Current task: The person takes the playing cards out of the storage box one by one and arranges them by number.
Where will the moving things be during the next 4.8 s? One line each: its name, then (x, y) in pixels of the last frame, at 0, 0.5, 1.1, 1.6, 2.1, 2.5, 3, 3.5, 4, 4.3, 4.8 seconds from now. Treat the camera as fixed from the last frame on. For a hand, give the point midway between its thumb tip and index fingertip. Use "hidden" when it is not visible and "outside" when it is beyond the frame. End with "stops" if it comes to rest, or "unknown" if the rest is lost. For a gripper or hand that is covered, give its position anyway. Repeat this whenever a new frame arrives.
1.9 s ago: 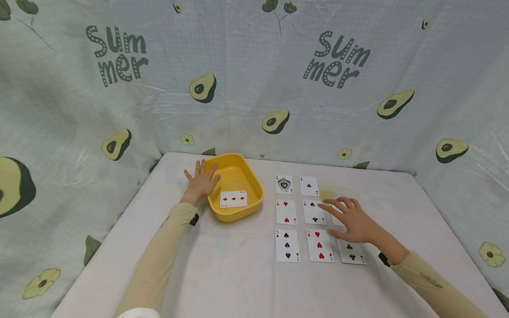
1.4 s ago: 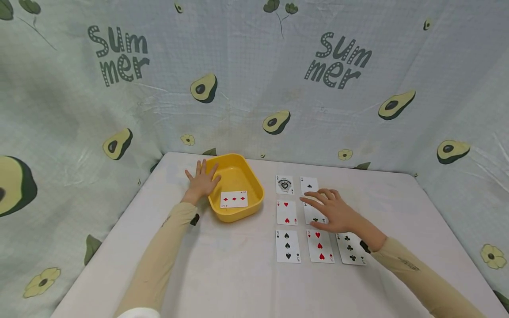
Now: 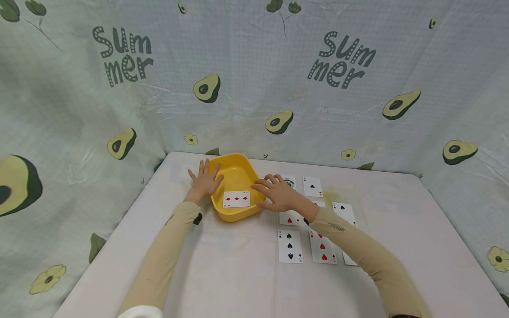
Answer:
three of diamonds playing card: (236, 199) (236, 199) (236, 200) (234, 199) (233, 196) (231, 197) (232, 197) (231, 197) (231, 196) (233, 192) (243, 187)
right hand: (251, 195) (236, 195) (232, 198) (232, 201) (233, 201) (228, 199) (226, 199) (230, 201) (230, 197) (231, 193) (240, 186)

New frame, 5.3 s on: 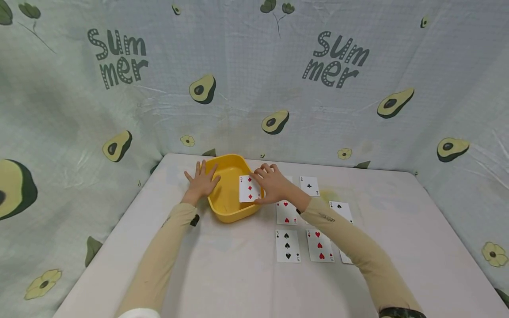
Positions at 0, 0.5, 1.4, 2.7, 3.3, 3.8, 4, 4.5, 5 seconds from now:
three of diamonds playing card: (250, 188) (264, 195) (302, 215) (360, 241) (379, 245) (385, 247) stops
right hand: (248, 188) (262, 194) (300, 213) (361, 241) (380, 245) (385, 248) (385, 248) (385, 249) (379, 239)

